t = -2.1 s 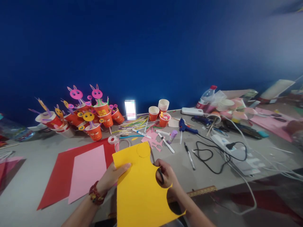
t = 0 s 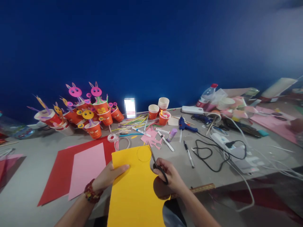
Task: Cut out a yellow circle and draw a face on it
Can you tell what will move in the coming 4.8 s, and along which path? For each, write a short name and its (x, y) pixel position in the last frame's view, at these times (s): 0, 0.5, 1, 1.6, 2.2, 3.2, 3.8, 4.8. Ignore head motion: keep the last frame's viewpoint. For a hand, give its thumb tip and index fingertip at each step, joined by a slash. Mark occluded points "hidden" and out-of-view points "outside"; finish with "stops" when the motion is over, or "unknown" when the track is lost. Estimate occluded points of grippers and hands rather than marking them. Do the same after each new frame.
yellow paper sheet: (134, 190) (133, 190) (131, 190) (129, 190) (127, 191) (125, 192) (123, 191) (122, 189)
black-handled scissors: (155, 163) (156, 163) (157, 164) (158, 164) (158, 164) (161, 163) (162, 163) (161, 145)
right hand: (152, 169)/(161, 171) (153, 169)/(162, 171) (155, 170)/(163, 171) (155, 171)/(165, 171) (156, 172)/(165, 169) (160, 170)/(171, 167) (162, 171)/(171, 166) (155, 155)/(160, 150)

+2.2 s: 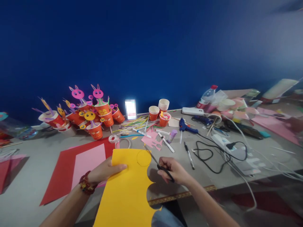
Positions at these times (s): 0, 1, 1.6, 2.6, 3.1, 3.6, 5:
yellow paper sheet: (127, 191) (125, 191) (124, 191) (122, 189) (127, 149) (117, 150) (111, 156)
black-handled scissors: (158, 165) (161, 164) (162, 164) (161, 146) (161, 135) (159, 148) (149, 174)
right hand: (156, 173)/(165, 170) (160, 171)/(170, 168) (162, 171)/(171, 167) (155, 156)/(160, 150) (153, 142)/(158, 139) (150, 154)/(154, 153) (149, 180)/(152, 182)

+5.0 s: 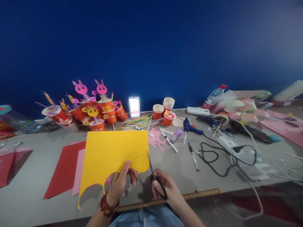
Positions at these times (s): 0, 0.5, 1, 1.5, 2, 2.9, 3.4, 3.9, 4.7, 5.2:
yellow paper sheet: (115, 154) (114, 155) (114, 154) (114, 153) (115, 150) (118, 147) (119, 146) (119, 145) (120, 142) (121, 140)
black-handled scissors: (153, 174) (153, 174) (153, 174) (153, 175) (155, 176) (155, 176) (156, 177) (157, 178) stops
left hand: (128, 161)/(136, 178) (128, 161)/(137, 178) (127, 160)/(136, 178) (128, 160)/(135, 178) (127, 159)/(133, 178) (126, 158)/(131, 177) (128, 159)/(131, 178) (128, 159)/(131, 180) (129, 158)/(128, 180) (129, 157)/(127, 179)
right hand: (153, 181)/(156, 182) (153, 181)/(156, 183) (153, 181)/(156, 183) (154, 182)/(158, 184) (155, 183)/(161, 185) (155, 182)/(162, 184) (155, 184)/(164, 184) (156, 186)/(166, 185) (158, 187)/(167, 185) (159, 189)/(169, 185)

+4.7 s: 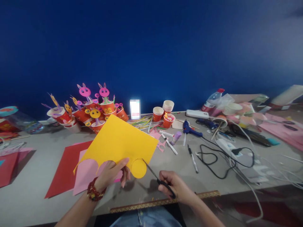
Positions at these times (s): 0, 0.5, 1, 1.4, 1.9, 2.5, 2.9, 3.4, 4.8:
yellow paper sheet: (121, 143) (122, 140) (132, 141) (140, 141) (143, 143) (144, 145) (145, 145) (146, 145) (148, 144)
black-handled scissors: (158, 180) (159, 180) (154, 177) (152, 176) (151, 178) stops
left hand: (129, 158)/(128, 180) (129, 157)/(128, 179) (130, 154)/(130, 167) (141, 164)/(142, 169) (141, 164)/(140, 171) (141, 164)/(139, 171) (140, 164)/(139, 172) (140, 165)/(138, 171) (139, 161)/(138, 168)
right hand: (158, 186)/(167, 185) (158, 188)/(168, 185) (156, 185)/(161, 184) (152, 187)/(156, 185) (153, 187)/(154, 187) (153, 188)/(156, 187) (154, 188)/(157, 187) (153, 187)/(158, 187) (150, 187)/(156, 188)

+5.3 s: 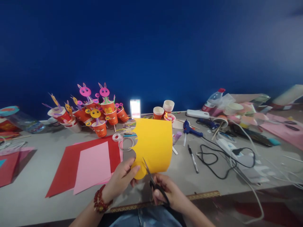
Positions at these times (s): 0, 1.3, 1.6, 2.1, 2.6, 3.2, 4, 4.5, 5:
yellow paper sheet: (153, 144) (158, 144) (160, 145) (161, 146) (161, 146) (160, 150) (165, 152) (165, 154) (165, 156)

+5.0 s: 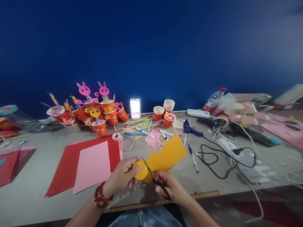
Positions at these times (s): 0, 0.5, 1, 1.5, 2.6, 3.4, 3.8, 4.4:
yellow paper sheet: (166, 156) (163, 157) (165, 159) (163, 159) (160, 162) (159, 164) (159, 164) (160, 167)
left hand: (143, 165)/(140, 172) (142, 162)/(142, 163) (142, 161)/(142, 167) (142, 161)/(141, 168) (141, 161)/(140, 168) (141, 161)/(138, 169) (141, 161)/(138, 168) (142, 164)/(139, 170)

